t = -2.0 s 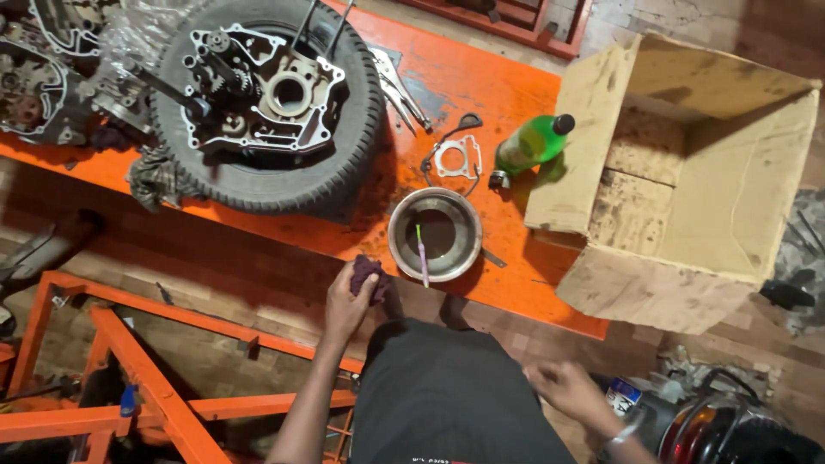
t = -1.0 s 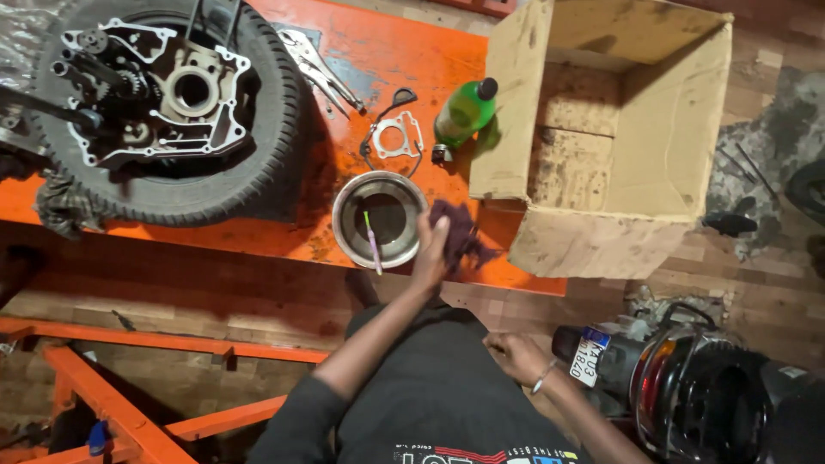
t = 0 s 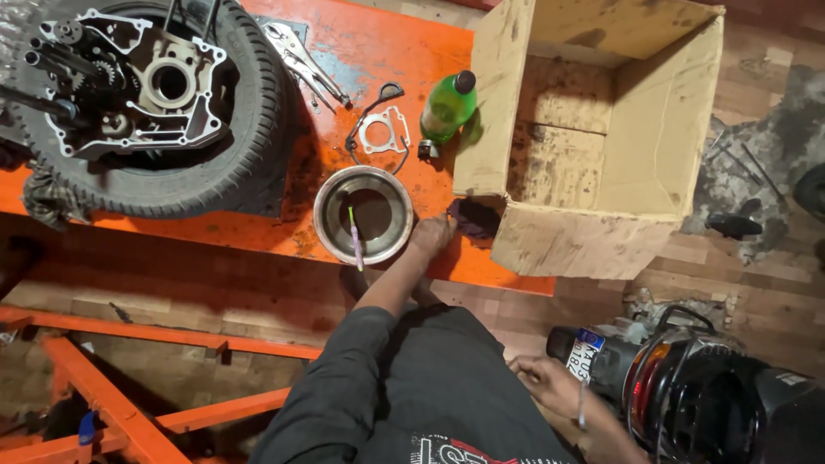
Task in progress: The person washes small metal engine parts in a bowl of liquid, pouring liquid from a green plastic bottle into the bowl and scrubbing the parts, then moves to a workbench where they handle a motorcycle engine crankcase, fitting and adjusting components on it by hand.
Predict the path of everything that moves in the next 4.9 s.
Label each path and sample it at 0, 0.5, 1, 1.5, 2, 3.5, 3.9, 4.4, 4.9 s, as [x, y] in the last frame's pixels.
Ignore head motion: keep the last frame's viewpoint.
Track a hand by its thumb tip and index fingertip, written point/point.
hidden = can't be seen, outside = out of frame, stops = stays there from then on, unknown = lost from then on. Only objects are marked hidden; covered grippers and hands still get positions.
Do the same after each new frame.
open cardboard box: [583, 138] [583, 138] [583, 138] [591, 123] [617, 129] [584, 153] [579, 144] [611, 164] [606, 153]
small metal washers and parts: hidden hidden [343, 223] [481, 185] [478, 188] hidden hidden hidden hidden
left hand: [447, 228]/[445, 224] [458, 260]/[453, 252] [362, 222]/[354, 213] [516, 190]/[482, 184] [504, 183]/[481, 181] [464, 240]/[451, 238] [483, 216]/[462, 200] [511, 175]/[503, 160] [504, 179]/[495, 168]
right hand: [515, 378]/[508, 379] [515, 392]/[517, 391] [545, 318]/[531, 315] [532, 173]/[532, 144] [558, 211]/[538, 195] [401, 190]/[397, 187] [558, 143]/[549, 140] [561, 167]/[568, 146] [597, 97]/[587, 87]

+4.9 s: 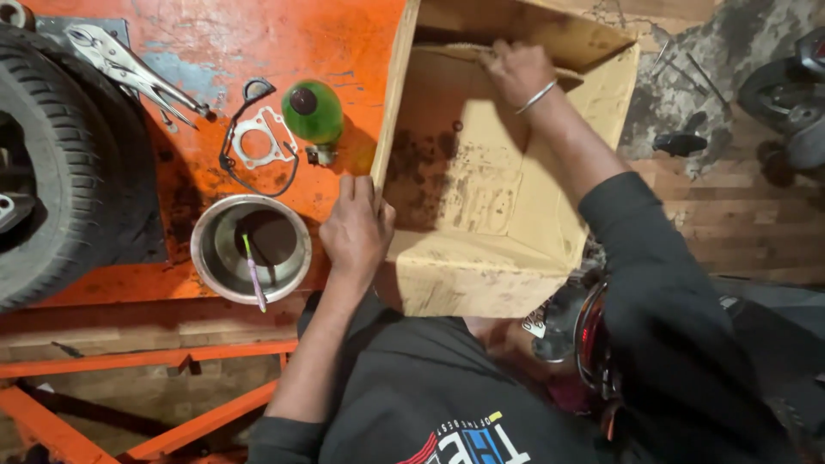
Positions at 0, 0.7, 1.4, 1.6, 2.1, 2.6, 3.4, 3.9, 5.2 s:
open cardboard box: [496, 161] [498, 154] [444, 176] [455, 177] [487, 156] [485, 156] [480, 157] [492, 131] [666, 156]
left hand: [387, 206]/[372, 197] [389, 199]/[371, 186] [389, 205]/[365, 187] [384, 206]/[360, 186] [382, 200]/[361, 179] [377, 197]/[358, 176] [379, 193]/[363, 172] [380, 194]/[362, 174] [235, 303]/[238, 294]
right hand: [499, 65]/[487, 53] [456, 131]/[462, 136] [275, 236]/[248, 228] [432, 138]/[429, 147] [475, 188]/[474, 158] [477, 265]/[476, 236] [439, 226]/[428, 226] [446, 146]/[455, 139] [618, 232]/[641, 212]

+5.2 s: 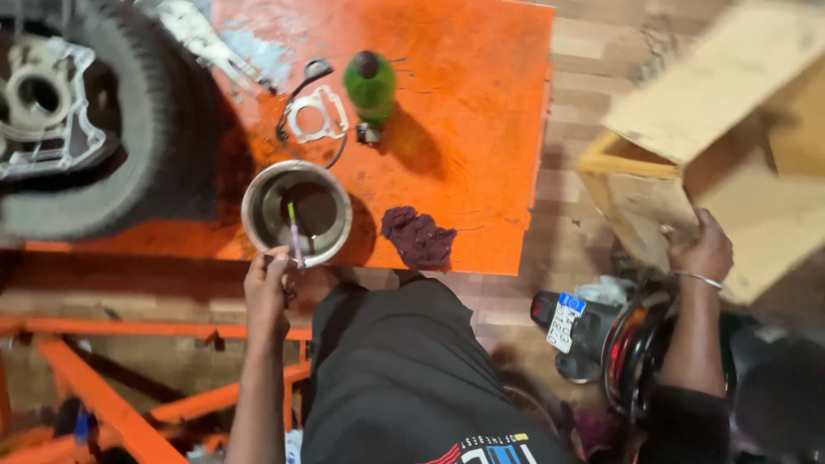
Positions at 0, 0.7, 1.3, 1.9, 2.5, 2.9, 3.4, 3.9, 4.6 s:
open cardboard box: [722, 148] [577, 205] stops
green plastic bottle: [370, 86] [370, 86] [370, 86] [370, 86] [370, 86] [370, 86] [393, 71] [363, 140] [363, 159]
small metal washers and parts: hidden [357, 247] hidden hidden [300, 201] [303, 209] [305, 205] [307, 200] hidden
left hand: [283, 257]/[286, 251] [347, 243]/[357, 223] [298, 220]/[293, 208] [297, 212]/[297, 206] [297, 184]/[303, 191] [299, 199]/[304, 187] [287, 186]/[316, 197] [309, 192]/[307, 177] [310, 169]/[323, 183]
right hand: [664, 230]/[689, 212] [397, 244]/[395, 259] [312, 233]/[306, 217] [314, 207]/[313, 200] [298, 206]/[297, 200] [310, 185]/[301, 177] [365, 96]/[362, 63] [341, 198]/[341, 146] [356, 231]/[364, 178]

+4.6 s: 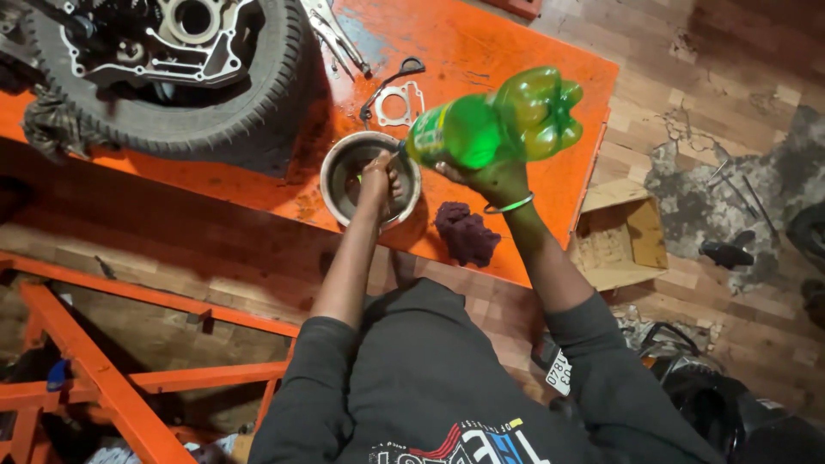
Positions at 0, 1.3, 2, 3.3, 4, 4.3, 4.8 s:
dark purple rag: [465, 235] [465, 235] [456, 235] [442, 222] [495, 186] [493, 195] hidden
green plastic bottle: [490, 126] [490, 122] [527, 131] stops
left hand: [385, 154]/[392, 170] [393, 156]/[392, 169] [360, 159]/[378, 156] [459, 259]/[478, 241] [460, 194]/[464, 201] [392, 208]/[402, 212] outside
right hand: [459, 192]/[478, 147] [516, 116]/[487, 106] [460, 240]/[463, 213] [458, 227]/[451, 221] [472, 204]/[472, 196] [488, 184]/[489, 188] [377, 168]/[374, 160]

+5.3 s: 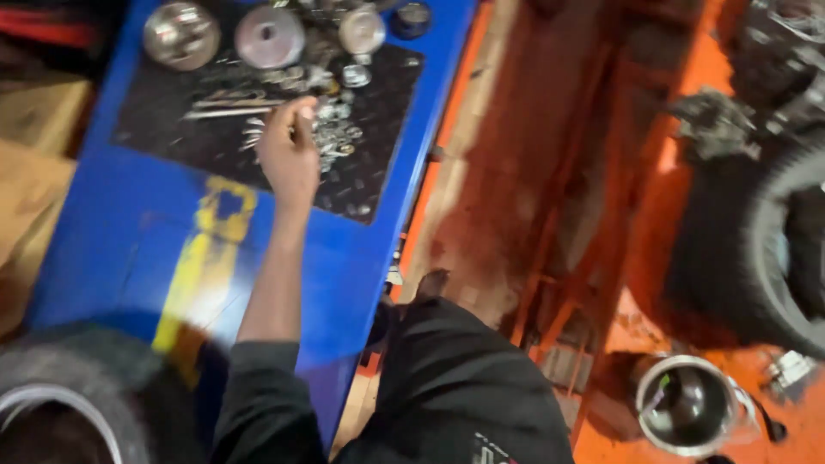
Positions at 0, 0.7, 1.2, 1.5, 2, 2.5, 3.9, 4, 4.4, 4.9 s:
dark purple rag: hidden outside outside [607, 447] outside outside outside outside outside outside
left hand: [326, 116]/[327, 114] outside outside [648, 437]/[633, 442] [717, 461]/outside outside outside outside outside outside

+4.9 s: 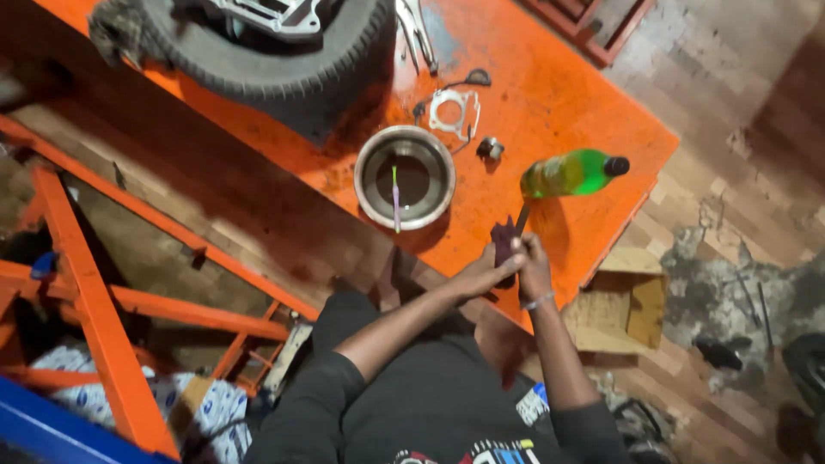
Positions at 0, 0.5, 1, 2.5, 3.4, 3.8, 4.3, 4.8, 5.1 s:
dark purple rag: [504, 245] [484, 259] [484, 259] [411, 258] outside outside outside outside outside
round steel bowl: [405, 178] [399, 182] [303, 220] [395, 145] hidden hidden hidden hidden hidden
pink and green toothbrush: [396, 198] [396, 198] [311, 237] [417, 156] hidden hidden hidden hidden hidden
flat metal blade: [521, 222] [518, 230] [490, 239] [481, 230] outside outside hidden hidden hidden
left hand: [511, 257]/[505, 258] [365, 197]/[355, 198] [269, 236]/[271, 241] [408, 232]/[416, 238] outside outside outside outside outside
right hand: [517, 247]/[516, 247] [520, 242]/[527, 239] [494, 252]/[493, 248] [483, 242]/[464, 230] outside outside outside outside outside

